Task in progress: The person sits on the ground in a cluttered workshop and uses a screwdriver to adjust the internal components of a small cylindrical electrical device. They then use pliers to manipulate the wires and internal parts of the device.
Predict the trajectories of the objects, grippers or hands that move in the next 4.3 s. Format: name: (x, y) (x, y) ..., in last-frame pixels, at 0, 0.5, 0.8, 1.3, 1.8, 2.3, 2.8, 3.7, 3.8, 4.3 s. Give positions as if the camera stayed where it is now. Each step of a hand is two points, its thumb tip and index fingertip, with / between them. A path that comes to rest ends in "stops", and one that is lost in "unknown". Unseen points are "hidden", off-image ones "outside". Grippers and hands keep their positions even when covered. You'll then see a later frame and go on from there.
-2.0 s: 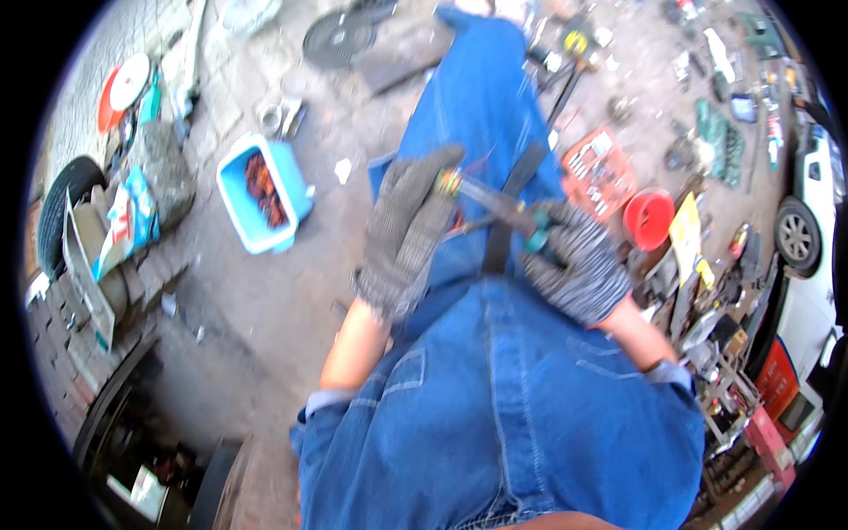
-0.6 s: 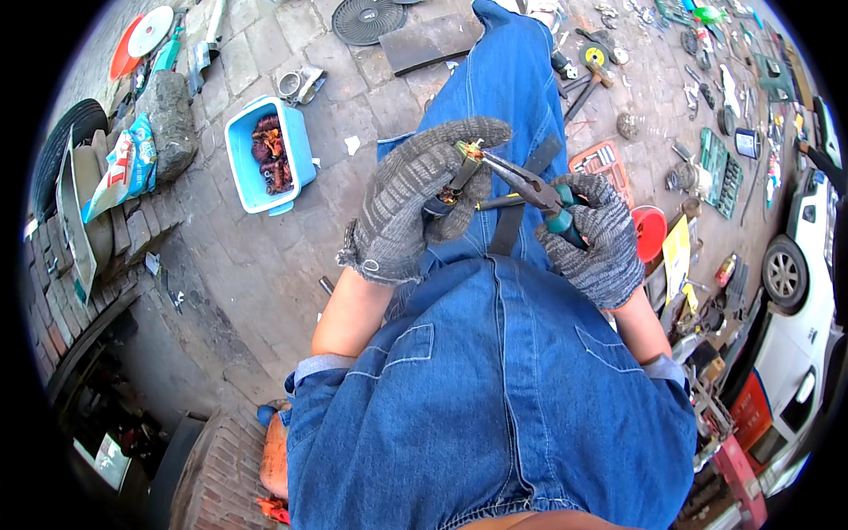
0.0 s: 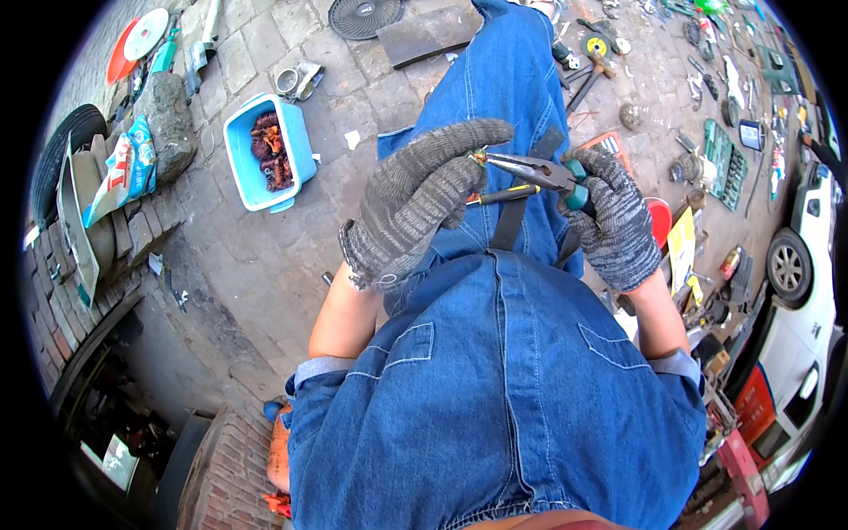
green-handled needle-nose pliers: (563, 179) (566, 179) (566, 175) (563, 175) (557, 174) (557, 168) (536, 202) (552, 197) (549, 198) (533, 209)
small cylindrical motor armature with copper windings: (476, 160) (478, 151) (466, 153) (468, 143) (463, 142) (455, 139) (461, 152) (394, 133) (403, 146) (439, 148)
left hand: (474, 165)/(488, 132) (472, 148)/(479, 130) (463, 144)/(477, 127) (475, 143)/(475, 99) (478, 146)/(472, 96) (476, 144)/(467, 96) (447, 128)/(477, 124) (435, 129)/(419, 111) (449, 137)/(423, 115) (477, 146)/(457, 119)
right hand: (566, 209)/(572, 181) (567, 210)/(572, 181) (575, 203)/(580, 179) (570, 203)/(575, 176) (557, 206)/(567, 179) (560, 198)/(573, 170) (528, 230)/(530, 207) (538, 223)/(537, 210) (535, 225)/(532, 214) (523, 238)/(521, 226)

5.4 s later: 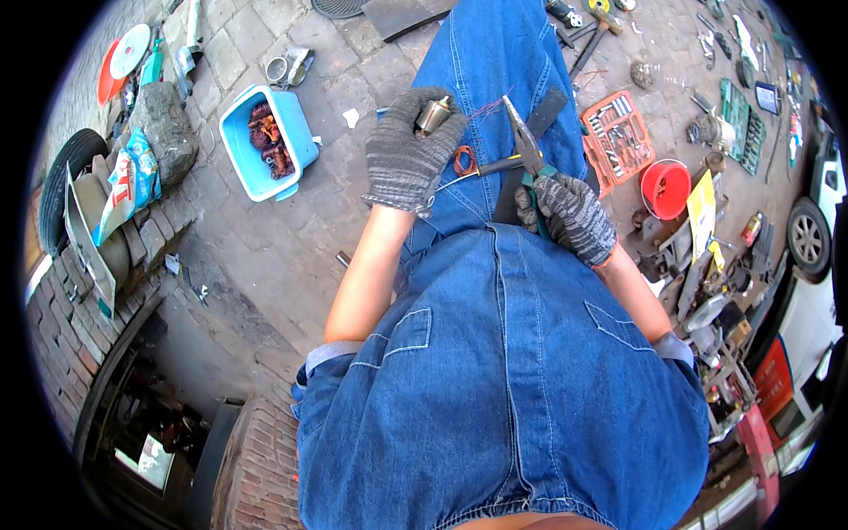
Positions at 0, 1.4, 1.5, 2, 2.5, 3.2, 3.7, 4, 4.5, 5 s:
green-handled needle-nose pliers: (535, 166) (572, 155) (571, 154) (553, 174) (529, 193) (530, 193) (532, 195) (534, 194) (533, 195) (534, 186)
small cylindrical motor armature with copper windings: (433, 115) (465, 109) (457, 108) (438, 111) (435, 117) (441, 120) (441, 119) (430, 112) (448, 132) (457, 124)
left hand: (461, 123)/(443, 100) (482, 117)/(468, 92) (481, 116)/(461, 92) (376, 81)/(457, 87) (381, 88)/(455, 90) (395, 90)/(459, 103) (401, 85)/(464, 94) (402, 90)/(447, 90) (406, 86)/(464, 101) (439, 101)/(476, 103)
right hand: (541, 181)/(530, 193) (572, 173)/(552, 176) (570, 171)/(549, 174) (546, 208)/(534, 181) (528, 233)/(519, 211) (532, 232)/(519, 213) (533, 231)/(531, 216) (532, 230)/(532, 214) (535, 230)/(527, 211) (531, 218)/(533, 185)

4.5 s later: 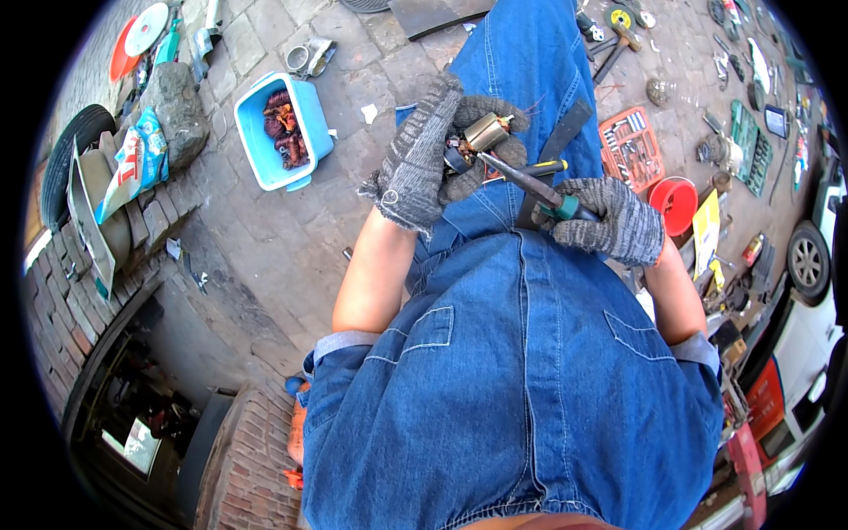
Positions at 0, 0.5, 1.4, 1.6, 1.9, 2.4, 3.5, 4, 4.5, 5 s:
green-handled needle-nose pliers: (558, 203) (558, 194) (594, 164) (581, 175) (582, 183) (587, 167) (622, 89) (618, 88) (673, 97) (669, 103)
small cylindrical motor armature with copper windings: (484, 134) (495, 127) (457, 115) (464, 118) (482, 126) (470, 121) (510, 138) (504, 135) (495, 147) (522, 144)
left hand: (447, 84)/(500, 105) (479, 103)/(513, 109) (470, 114)/(481, 106) (500, 124)/(494, 103) (524, 139)/(510, 122) (513, 132)/(498, 109) (545, 152)/(540, 134) (545, 154)/(534, 128) (534, 161)/(523, 138) (564, 166)/(556, 135)
right hand: (558, 238)/(550, 218) (554, 226)/(558, 193) (580, 198)/(584, 179) (568, 201)/(579, 183) (570, 204)/(583, 190) (577, 198)/(581, 175) (576, 138)/(576, 111) (581, 128)/(574, 108) (645, 120)/(626, 99) (637, 136)/(620, 115)

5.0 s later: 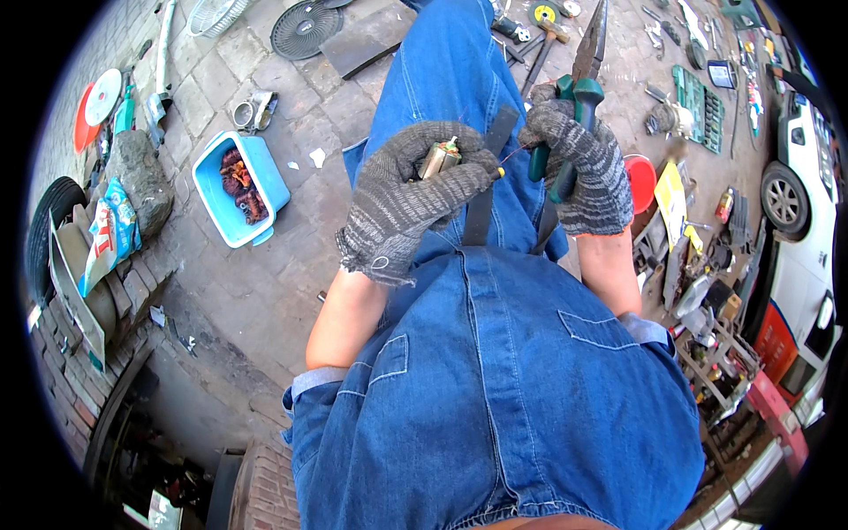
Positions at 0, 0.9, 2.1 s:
green-handled needle-nose pliers: (583, 82) (579, 84) (518, 94)
small cylindrical motor armature with copper windings: (439, 162) (429, 164) (407, 149)
left hand: (482, 173)/(472, 144) (474, 174)/(463, 139) (435, 152)/(420, 132)
right hand: (555, 125)/(538, 108) (534, 136)/(528, 110) (480, 120)/(475, 115)

